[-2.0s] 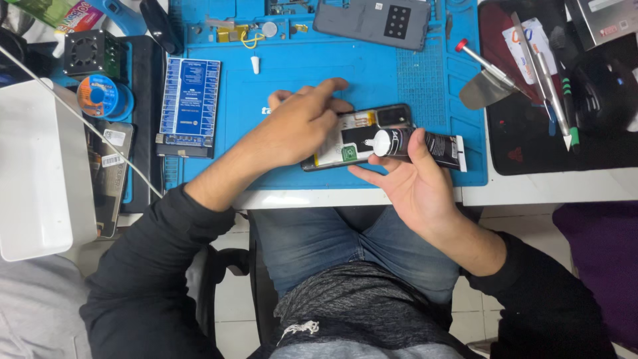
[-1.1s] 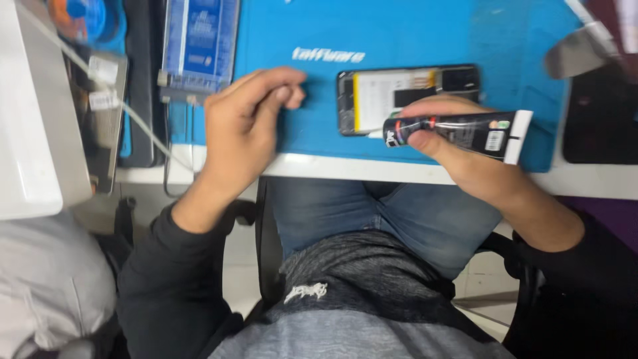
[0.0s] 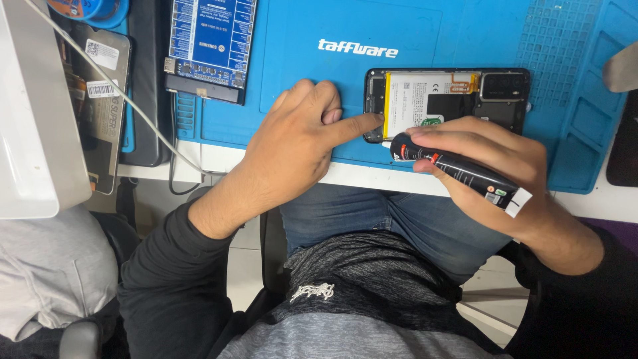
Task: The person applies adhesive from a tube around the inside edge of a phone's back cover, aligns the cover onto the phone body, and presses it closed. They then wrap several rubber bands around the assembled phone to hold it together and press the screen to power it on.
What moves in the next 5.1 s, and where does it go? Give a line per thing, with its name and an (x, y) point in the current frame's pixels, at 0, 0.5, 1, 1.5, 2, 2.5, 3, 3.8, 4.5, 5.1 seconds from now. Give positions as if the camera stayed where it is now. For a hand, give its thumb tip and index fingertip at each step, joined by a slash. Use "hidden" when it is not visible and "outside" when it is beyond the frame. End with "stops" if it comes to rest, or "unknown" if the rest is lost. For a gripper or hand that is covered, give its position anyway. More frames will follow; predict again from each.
opened phone with exposed battery: (447, 104) (447, 104) (447, 104) (447, 104) (447, 104) (447, 104) (447, 104) (405, 82) (425, 88) (425, 88)
black adhesive tube: (459, 172) (479, 172) (501, 173) (529, 174) (565, 176) (592, 176) outside (526, 154) (585, 140) (493, 171)
left hand: (330, 130)/(377, 120) (328, 129)/(375, 120) (324, 130)/(373, 121) (319, 130)/(370, 119) (318, 130)/(366, 119) (316, 134)/(363, 119) (314, 130)/(356, 89) (366, 19)/outside (411, 284)/(412, 272) (344, 142)/(394, 124)
right hand: (414, 166)/(416, 140) (440, 161)/(441, 137) (463, 156)/(463, 133) (491, 158)/(493, 136) (524, 158)/(527, 136) (546, 161)/(552, 135) outside/(624, 95) (529, 139)/(498, 129) (534, 133)/(515, 120) (443, 171)/(441, 157)

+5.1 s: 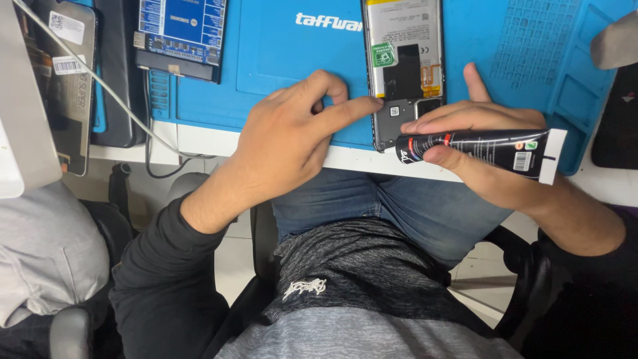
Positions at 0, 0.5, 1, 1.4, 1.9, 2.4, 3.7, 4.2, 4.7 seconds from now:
black adhesive tube: (477, 152) (467, 150) (497, 146) (513, 145) (533, 141) (581, 119) (141, 107) (239, 13) (332, 21)
left hand: (325, 123)/(375, 103) (327, 130)/(383, 117) (327, 131)/(383, 116) (327, 133)/(384, 118) (325, 134)/(383, 119) (319, 134)/(379, 120) (98, 153)/(165, 58) (217, 1)/outside (322, 48)/outside
right hand: (427, 153)/(425, 138) (423, 156)/(418, 133) (444, 149)/(440, 127) (457, 145)/(456, 126) (473, 140)/(473, 124) (509, 126)/(501, 108) (484, 168)/(493, 150) outside outside

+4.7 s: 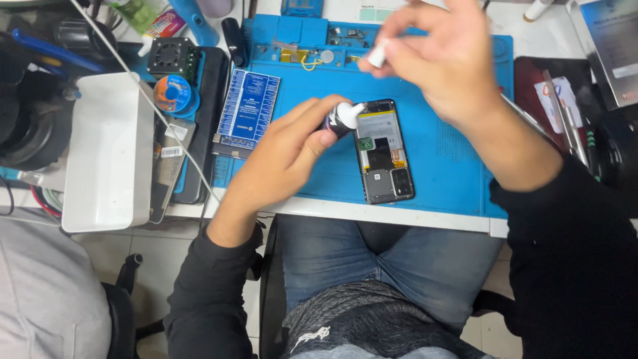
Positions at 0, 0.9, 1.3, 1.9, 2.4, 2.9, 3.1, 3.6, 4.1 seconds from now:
black adhesive tube: (335, 122) (339, 132) (333, 131) (335, 133) (335, 131) (335, 127) (335, 129) (334, 139) (297, 94)
small white tube cap: (378, 56) (383, 91) (370, 100) (385, 90) (381, 89) (366, 101) (360, 111) (358, 130) (313, 81)
left hand: (331, 134)/(341, 101) (340, 142)/(355, 109) (325, 132)/(353, 109) (333, 139)/(357, 113) (333, 136)/(357, 114) (331, 132)/(347, 109) (333, 137)/(346, 113) (335, 147)/(342, 123) (298, 99)/(287, 71)
right hand: (385, 47)/(399, 11) (402, 83)/(430, 44) (387, 95)/(409, 58) (407, 84)/(437, 53) (400, 86)/(428, 57) (381, 104)/(409, 73) (373, 117)/(385, 87) (351, 139)/(362, 122) (404, 110)/(354, 107)

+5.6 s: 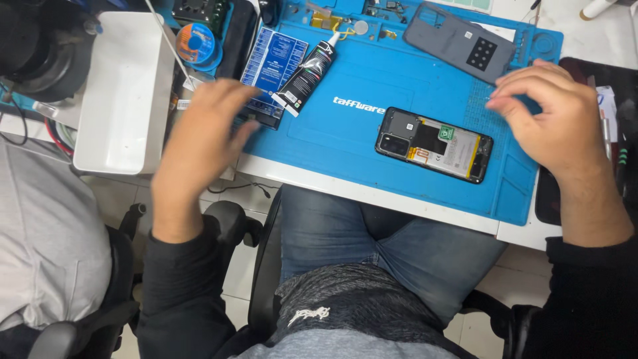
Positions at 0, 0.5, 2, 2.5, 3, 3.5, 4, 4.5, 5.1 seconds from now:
blue battery activation board: (271, 72) (250, 68) hidden hidden hidden hidden hidden hidden hidden
white plastic tray: (124, 92) (124, 92) (124, 92) (124, 92) (124, 92) (99, 133) (257, 111) (265, 76) (265, 76)
phone in black rugged case: hidden hidden hidden hidden hidden hidden (144, 86) (144, 86) (133, 99)
yellow rubber band: hidden hidden hidden hidden hidden hidden (144, 89) (144, 89) (133, 105)
left hand: (252, 124)/(253, 90) (224, 135)/(239, 112) unknown
right hand: (490, 98)/(497, 99) (512, 85)/(506, 76) (527, 78)/(534, 72) (537, 79)/(540, 84) (548, 84)/(547, 74) (541, 88)/(546, 80) (525, 83)/(529, 75) (532, 92)/(538, 95) (556, 82)/(553, 67)

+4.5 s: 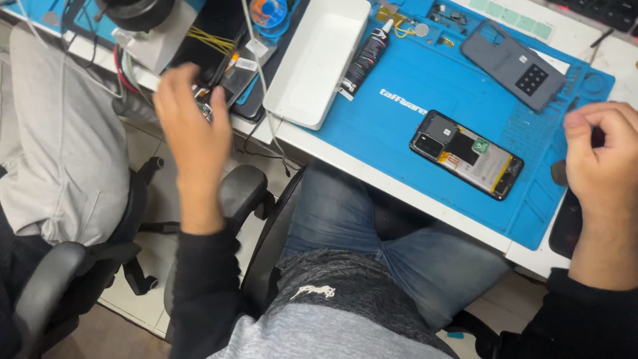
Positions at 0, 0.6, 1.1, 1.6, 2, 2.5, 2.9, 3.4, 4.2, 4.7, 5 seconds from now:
phone in black rugged case: (211, 42) (197, 50) (233, 132) (340, 120) (344, 133) (338, 122) (339, 108) (306, 98) (282, 74) (307, 84) (316, 77)
yellow rubber band: hidden hidden hidden hidden hidden hidden (350, 167) (329, 155) (344, 130) (364, 142) (375, 149)
yellow rubber band: hidden hidden hidden hidden hidden hidden hidden hidden hidden (364, 90) (374, 101)
yellow rubber band: (211, 41) (197, 55) (251, 168) hidden hidden hidden hidden (306, 101) (311, 89) (304, 75) (317, 85)
left hand: (220, 92)/(196, 71) (217, 83)/(148, 38) (255, 219)/(257, 153) (327, 142)/(340, 105) (329, 131)/(355, 133) (338, 131)/(356, 107) (348, 111)/(352, 96) (302, 75)/(315, 61) (270, 67)/(273, 52) (263, 44)/(332, 42) (275, 43)/(342, 36)
right hand: (573, 127)/(577, 131) (600, 119)/(601, 104) (426, 181)/(432, 142) (345, 174)/(356, 144) (351, 154)/(355, 150) (342, 157)/(349, 149) (346, 175)/(353, 169) (356, 192)/(360, 190) (356, 157)/(360, 154) (365, 106)/(366, 83) (351, 113)/(353, 94)

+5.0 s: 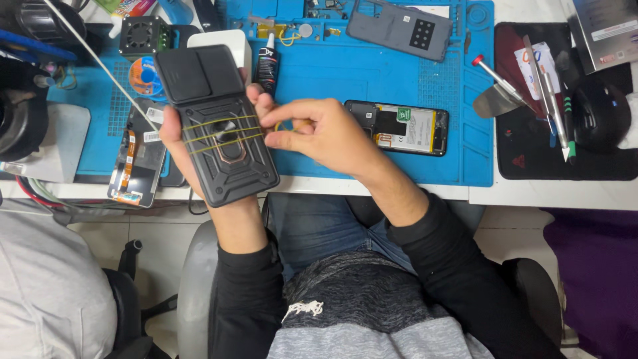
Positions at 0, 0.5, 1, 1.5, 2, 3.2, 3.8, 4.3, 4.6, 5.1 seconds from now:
phone in black rugged case: (216, 126) (206, 112) (215, 121) (211, 131) (257, 122) (195, 128) (137, 142) (132, 156) (132, 144) (115, 125)
yellow rubber band: (307, 163) (330, 165) (328, 164) (326, 164) hidden hidden hidden hidden hidden hidden
yellow rubber band: (279, 126) (298, 62) (279, 91) (279, 91) (279, 91) (279, 91) hidden hidden hidden hidden
yellow rubber band: (221, 132) (219, 122) (230, 130) (229, 143) (266, 141) (263, 151) (293, 94) stops
left hand: (159, 113)/(224, 75) (160, 111)/(213, 63) (178, 115)/(223, 81) (178, 123)/(219, 91) (219, 108)/(277, 90) (146, 113)/(178, 92) (180, 143)/(80, 94) (160, 157)/(92, 120) (153, 137)/(96, 106) (157, 154)/(118, 126)
right hand: (270, 140)/(265, 121) (286, 67)/(285, 49) (298, 159)/(285, 141) (327, 159)/(328, 155) (277, 156)/(274, 145) (304, 186)/(311, 188) (290, 117)/(288, 79) (309, 146)/(311, 109) (346, 154)/(351, 118) (455, 134)/(471, 85)

